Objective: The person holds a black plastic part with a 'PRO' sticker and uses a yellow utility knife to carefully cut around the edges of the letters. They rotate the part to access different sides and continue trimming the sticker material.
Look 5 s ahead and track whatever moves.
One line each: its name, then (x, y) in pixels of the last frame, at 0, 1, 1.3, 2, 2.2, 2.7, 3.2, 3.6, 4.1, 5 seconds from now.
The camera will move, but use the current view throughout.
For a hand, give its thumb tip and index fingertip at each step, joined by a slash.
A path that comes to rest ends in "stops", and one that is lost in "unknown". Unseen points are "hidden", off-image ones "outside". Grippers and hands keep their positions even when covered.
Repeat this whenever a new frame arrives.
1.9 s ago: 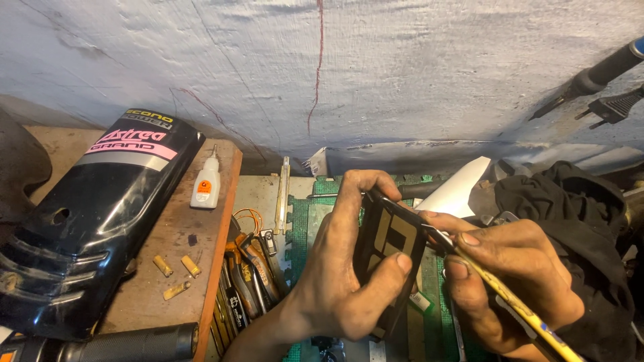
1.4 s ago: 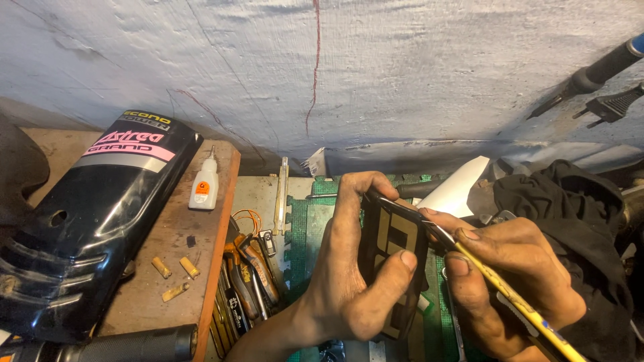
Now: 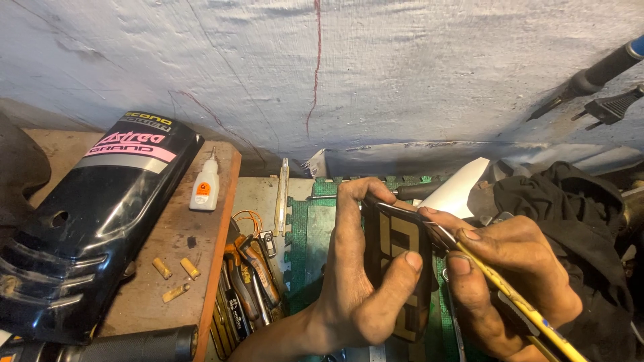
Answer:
black plastic part with PRO sticker: (395, 261) (399, 263) (399, 264) (401, 265) (402, 264) (391, 260) (379, 245) (398, 269) (402, 272) (401, 265)
yellow utility knife: (508, 293) (507, 293) (504, 295) (496, 297) (500, 296) (549, 282) (517, 292) (510, 305) (508, 308) (499, 306)
left hand: (405, 262)/(389, 193) (408, 264)/(385, 198) (409, 262)/(387, 196) (414, 261)/(380, 196) (413, 253)/(380, 193) (379, 241)/(396, 177) (377, 227)/(366, 163) (394, 258)/(366, 202) (402, 262)/(373, 209) (405, 258)/(370, 202)
right hand: (458, 258)/(469, 238) (460, 260)/(467, 244) (461, 257)/(466, 245) (458, 261)/(464, 252) (458, 259)/(465, 250) (516, 247)/(513, 204) (472, 259)/(492, 230) (467, 274)/(486, 252) (466, 276)/(483, 262) (458, 267)/(471, 253)

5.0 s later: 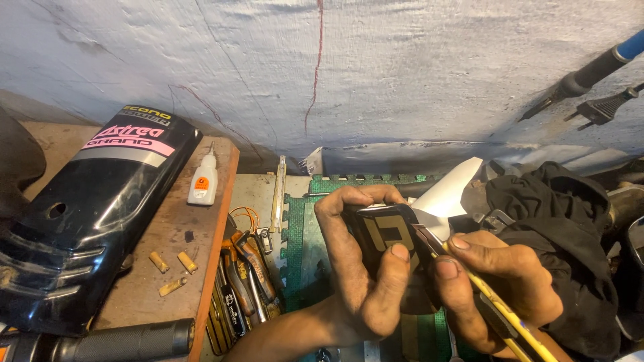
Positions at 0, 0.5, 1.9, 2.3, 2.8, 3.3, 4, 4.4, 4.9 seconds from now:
black plastic part with PRO sticker: (394, 256) (393, 256) (391, 255) (392, 257) (392, 258) (411, 233) (331, 231) (356, 235) (363, 240)
yellow utility knife: (488, 296) (481, 301) (520, 278) (522, 281) (506, 275) (535, 258) (451, 291) (461, 302) (466, 304)
left hand: (398, 250)/(365, 195) (396, 245)/(368, 188) (382, 227)/(384, 171) (398, 215)/(384, 180) (367, 205)/(386, 189) (384, 233)/(415, 149) (245, 238)/(323, 194) (290, 258)/(346, 192) (313, 276)/(353, 196)
right hand: (450, 259)/(462, 246) (443, 258)/(461, 248) (480, 236)/(498, 223) (472, 240)/(497, 224) (461, 239)/(476, 217) (464, 218)/(496, 177) (424, 265)/(432, 234) (419, 278)/(429, 253) (423, 284)/(432, 260)

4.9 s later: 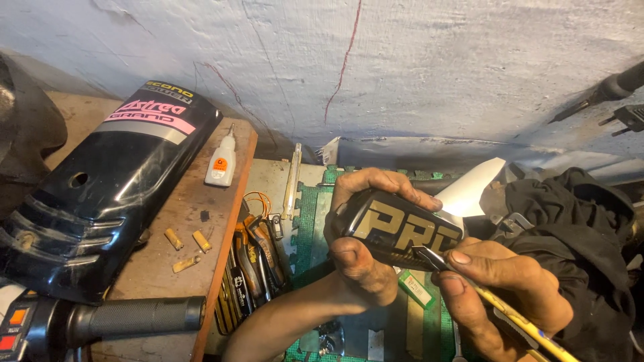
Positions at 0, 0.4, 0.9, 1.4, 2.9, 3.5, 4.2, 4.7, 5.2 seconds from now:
black plastic part with PRO sticker: (402, 230) (410, 231) (412, 239) (427, 259) (413, 278) (368, 226) (386, 228) (392, 235) (391, 236)
yellow utility knife: (500, 305) (516, 298) (511, 299) (522, 302) (536, 282) (483, 290) (537, 297) (530, 304) (529, 302)
left hand: (354, 262)/(390, 186) (336, 187)/(396, 168) (374, 186)/(406, 171) (409, 203)/(449, 207) (433, 193)/(446, 184) (305, 197)/(335, 157) (360, 163)/(382, 168) (381, 181)/(390, 169) (384, 179)/(392, 171)
right hand: (453, 281)/(467, 257) (487, 253)/(489, 231) (465, 264)/(476, 239) (480, 269)/(491, 247) (459, 253)/(499, 227) (417, 273)/(461, 238) (472, 263)/(461, 249) (456, 280)/(451, 256) (449, 276)/(443, 256)

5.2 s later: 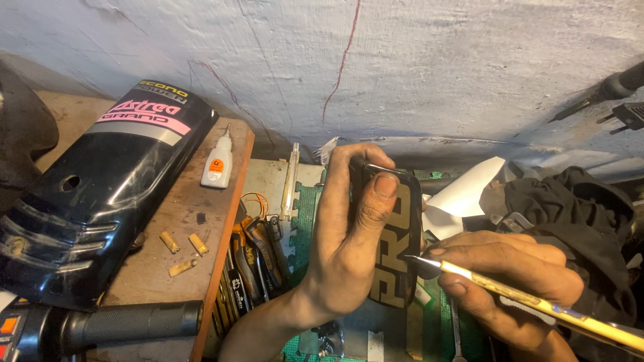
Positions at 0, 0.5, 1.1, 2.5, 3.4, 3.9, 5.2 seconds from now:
left hand: (383, 178)/(391, 169) (383, 171)/(388, 165) (382, 166)/(387, 165) (376, 162)/(391, 165) (378, 165)/(394, 165) (376, 163)/(390, 166) (354, 172)/(368, 158)
right hand: (449, 276)/(443, 255) (450, 270)/(446, 249) (444, 260)/(442, 241) (447, 261)/(444, 244) (451, 270)/(447, 252) (451, 270)/(448, 252) (458, 265)/(455, 247)

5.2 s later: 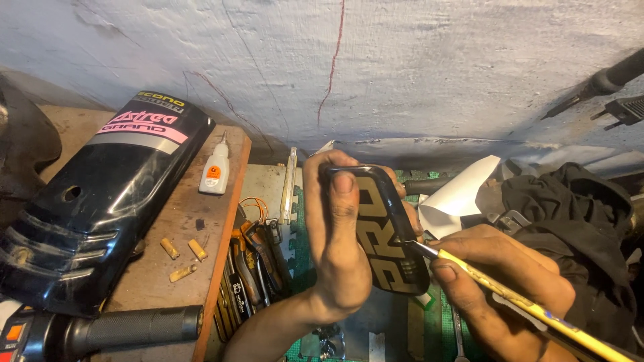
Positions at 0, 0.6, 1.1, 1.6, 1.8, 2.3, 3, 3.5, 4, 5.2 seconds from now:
yellow utility knife: (513, 299) (508, 298) (499, 303) (501, 301) (501, 301) (501, 303) (497, 303) (498, 298) (506, 297) (474, 303)
left hand: (339, 175)/(355, 161) (331, 185)/(345, 172) (324, 183)/(343, 169) (325, 182)/(344, 167) (325, 180)/(347, 171) (324, 183)/(346, 172) (321, 186)/(342, 174) (328, 215)/(331, 187) (328, 205)/(329, 176) (375, 174)/(388, 133)
right hand: (446, 264)/(444, 246) (441, 267)/(435, 247) (435, 267)/(437, 247) (437, 266)/(439, 249) (439, 265)/(442, 247) (440, 269)/(444, 250) (440, 268)/(448, 257) (451, 262)/(447, 256) (452, 255)/(456, 247) (420, 273)/(427, 264)

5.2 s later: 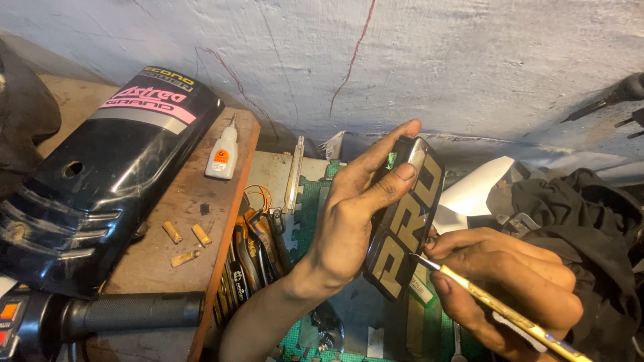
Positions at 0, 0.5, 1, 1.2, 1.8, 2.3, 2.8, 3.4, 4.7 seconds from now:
black plastic part with PRO sticker: (404, 218) (406, 218) (406, 215) (405, 216) (407, 221) (409, 223) (412, 232) (414, 234) (417, 255)
yellow utility knife: (500, 308) (504, 308) (504, 304) (504, 305) (505, 309) (506, 313) (504, 314) (477, 324) (467, 345)
left hand: (405, 168)/(417, 126) (404, 167)/(421, 127) (402, 167)/(414, 124) (402, 165)/(413, 124) (406, 168)/(428, 134) (412, 172)/(427, 133) (428, 182)/(450, 146) (429, 194)/(456, 152) (446, 225)/(476, 198)
right hand: (443, 273)/(450, 265) (440, 273)/(451, 264) (442, 271)/(450, 261) (442, 272)/(450, 262) (441, 272)/(450, 265) (438, 271)/(449, 267) (439, 289)/(448, 271) (425, 294)/(438, 276) (427, 327)/(424, 289)

